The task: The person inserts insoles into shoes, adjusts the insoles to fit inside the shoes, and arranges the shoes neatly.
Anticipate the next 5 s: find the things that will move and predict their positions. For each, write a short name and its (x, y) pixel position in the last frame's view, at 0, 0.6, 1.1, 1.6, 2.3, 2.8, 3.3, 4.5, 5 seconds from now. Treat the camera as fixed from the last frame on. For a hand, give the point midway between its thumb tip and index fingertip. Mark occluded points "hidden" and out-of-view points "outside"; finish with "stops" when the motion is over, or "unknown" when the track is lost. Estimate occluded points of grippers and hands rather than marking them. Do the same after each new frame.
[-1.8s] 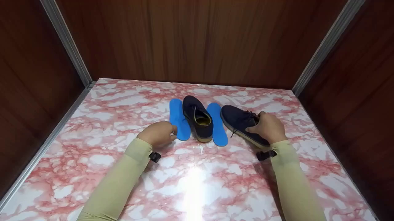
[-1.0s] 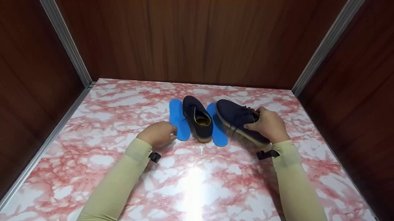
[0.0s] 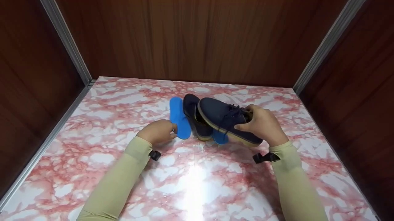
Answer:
navy lace-up shoe: (230, 121) (223, 125) (216, 130) (209, 136) (202, 148) (199, 150) stops
left hand: (180, 133) (179, 134) (179, 133) (175, 134) (176, 131) (176, 130) (176, 130) (183, 131) (199, 143)
right hand: (242, 118) (237, 121) (230, 126) (222, 133) (213, 142) (210, 145) stops

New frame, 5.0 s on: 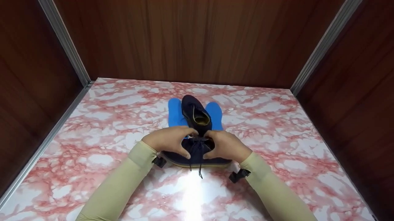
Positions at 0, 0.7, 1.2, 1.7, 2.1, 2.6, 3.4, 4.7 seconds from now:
right hand: (206, 146) (205, 144) (213, 142) (213, 144) (213, 145) (212, 145) (227, 127) (229, 135)

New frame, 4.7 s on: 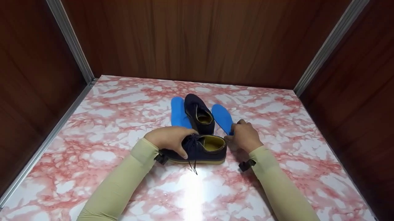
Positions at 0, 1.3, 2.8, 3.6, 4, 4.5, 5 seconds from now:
blue and black insole: (179, 116) (179, 116) (164, 117) (166, 116) (163, 110) (158, 111) (155, 114)
left hand: (196, 144) (195, 134) (169, 128) (169, 122) (163, 112) (154, 108) (152, 116)

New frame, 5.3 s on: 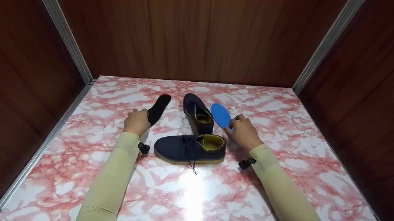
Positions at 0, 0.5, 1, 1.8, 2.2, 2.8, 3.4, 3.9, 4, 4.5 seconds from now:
blue and black insole: (155, 114) (155, 114) (155, 113) (153, 116) (146, 121) (146, 121) (148, 121) (148, 115) (149, 114) (165, 116)
left hand: (152, 117) (154, 116) (157, 121) (154, 121) (151, 122) (154, 123) (152, 123) (152, 117) (153, 116) (169, 117)
right hand: (230, 127) (230, 128) (230, 127) (230, 128) (230, 127) (230, 127) (231, 123) (232, 121) (233, 119) (230, 115)

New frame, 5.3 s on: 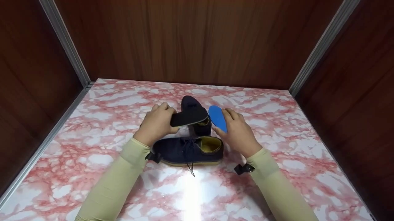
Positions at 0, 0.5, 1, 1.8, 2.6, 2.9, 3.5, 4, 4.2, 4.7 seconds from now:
blue and black insole: (175, 120) (185, 128) (194, 132) (198, 133) (198, 131) (198, 131) (203, 134) stops
left hand: (180, 120) (192, 127) (199, 131) (203, 133) (196, 129) (197, 129) (204, 131) stops
right hand: (221, 116) (211, 123) (206, 130) (208, 131) (215, 129) (214, 130) (209, 133) stops

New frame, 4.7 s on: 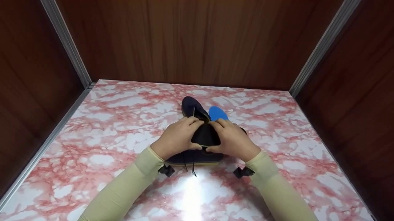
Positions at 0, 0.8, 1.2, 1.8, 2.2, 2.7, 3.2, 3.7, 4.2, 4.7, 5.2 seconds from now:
blue and black insole: (206, 135) (227, 129) (234, 130) stops
left hand: (206, 132) (206, 138) (207, 142) (206, 144) (208, 145) (204, 141) (203, 149) (203, 147) stops
right hand: (210, 134) (224, 129) (230, 131) (230, 133) (230, 133) (230, 134) (231, 135) (230, 131) (230, 131) (229, 131) (225, 133)

